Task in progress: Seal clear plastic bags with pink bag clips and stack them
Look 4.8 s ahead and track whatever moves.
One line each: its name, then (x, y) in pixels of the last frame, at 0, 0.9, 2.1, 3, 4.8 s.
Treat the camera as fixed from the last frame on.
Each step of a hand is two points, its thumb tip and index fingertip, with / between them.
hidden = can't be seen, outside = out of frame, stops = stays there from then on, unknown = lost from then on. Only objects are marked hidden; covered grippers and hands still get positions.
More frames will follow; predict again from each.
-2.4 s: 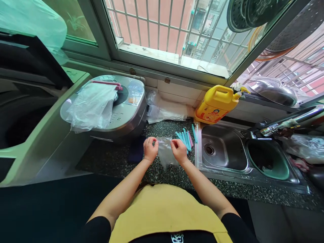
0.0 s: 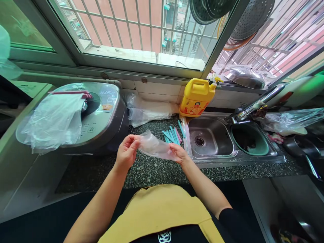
clear plastic bag: (154, 146) (154, 142) (171, 150) (174, 141) (267, 148)
left hand: (138, 140)/(137, 141) (150, 145)/(146, 139) (173, 143)/(170, 146) (173, 134)/(170, 139) (267, 138)/(261, 140)
right hand: (170, 141)/(168, 147) (159, 141)/(160, 143) (171, 151)/(170, 143) (180, 135)/(180, 134) unknown

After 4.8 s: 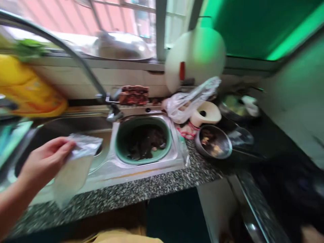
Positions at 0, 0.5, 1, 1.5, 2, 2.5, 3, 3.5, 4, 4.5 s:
clear plastic bag: (75, 169) (41, 167) outside outside outside outside hidden hidden hidden hidden
left hand: (72, 146)/(69, 151) (39, 139)/(37, 146) outside unknown

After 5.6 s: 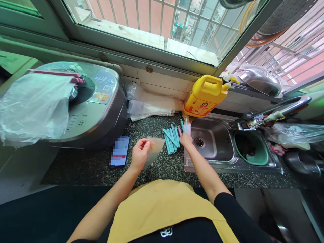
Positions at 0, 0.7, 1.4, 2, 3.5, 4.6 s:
clear plastic bag: (153, 150) (159, 149) (154, 154) (156, 154) (153, 162) (155, 153)
pink bag clip: (180, 132) (164, 141) (161, 141) (163, 140) (160, 152) (172, 141)
left hand: (151, 142)/(149, 143) (156, 147)/(155, 145) (146, 146)/(147, 139) (157, 154)/(164, 152) (153, 143)/(154, 151) (156, 154)/(156, 158)
right hand: (179, 135)/(179, 135) (166, 146)/(165, 149) (164, 147)/(163, 150) (165, 144)/(165, 146) (168, 156)/(163, 151) (170, 145)/(171, 145)

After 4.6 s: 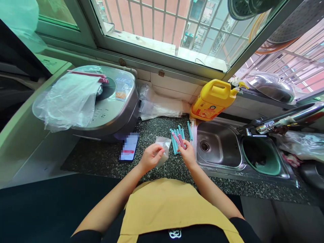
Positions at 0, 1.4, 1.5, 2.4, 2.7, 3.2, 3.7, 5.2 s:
clear plastic bag: (163, 148) (165, 153) (166, 151) (168, 144) (167, 146) (163, 145) (164, 151) (169, 148)
pink bag clip: (179, 140) (175, 148) (174, 147) (177, 146) (175, 146) (179, 139) (174, 141) (183, 140)
left hand: (163, 150)/(163, 153) (165, 144)/(163, 139) (167, 142)/(163, 139) (160, 139)/(160, 134) (163, 140)/(161, 142) (161, 144)/(160, 146) (166, 144)/(164, 143) (167, 148)/(168, 150)
right hand: (176, 144)/(178, 144) (170, 149)/(170, 150) (171, 150)/(170, 150) (174, 148)/(173, 148) (175, 150)/(173, 152) (183, 146)/(182, 147) (179, 147)/(178, 146) (183, 145)/(180, 144)

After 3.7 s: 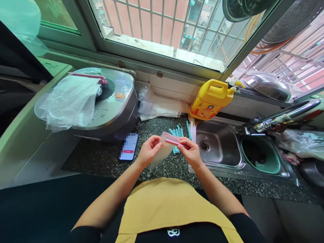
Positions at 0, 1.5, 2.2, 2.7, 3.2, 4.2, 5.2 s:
clear plastic bag: (163, 149) (168, 147) (165, 153) (166, 148) (171, 151) (166, 154) (165, 156)
pink bag clip: (173, 140) (182, 138) (177, 143) (182, 139) (173, 141) (168, 147) (168, 148)
left hand: (164, 143)/(163, 142) (165, 147)/(166, 149) (167, 147)/(164, 140) (163, 144)/(161, 147) (168, 149)/(166, 153) (168, 147)/(165, 150) (167, 147)/(165, 148)
right hand: (177, 145)/(177, 144) (181, 143)/(179, 143) (173, 147)/(175, 150) (176, 145)/(178, 146) (186, 146)/(180, 141) (174, 154)/(174, 145) (174, 153)/(171, 145)

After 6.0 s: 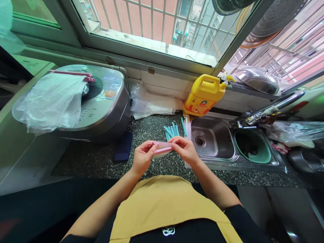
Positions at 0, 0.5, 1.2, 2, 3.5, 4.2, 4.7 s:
clear plastic bag: (161, 151) (162, 153) (157, 155) (173, 157) (167, 154) (162, 152) (163, 153)
pink bag clip: (163, 148) (165, 144) (156, 141) (175, 148) (172, 146) (165, 145) (162, 148)
left hand: (159, 145)/(158, 145) (158, 145)/(158, 146) (142, 138)/(146, 138) (170, 151)/(171, 150) (167, 147)/(167, 148) (158, 144)/(156, 143) (158, 147)/(153, 151)
right hand: (171, 145)/(171, 147) (169, 147)/(168, 145) (161, 142)/(163, 145) (178, 151)/(179, 151) (176, 150)/(175, 149) (170, 147)/(169, 148) (169, 150)/(168, 151)

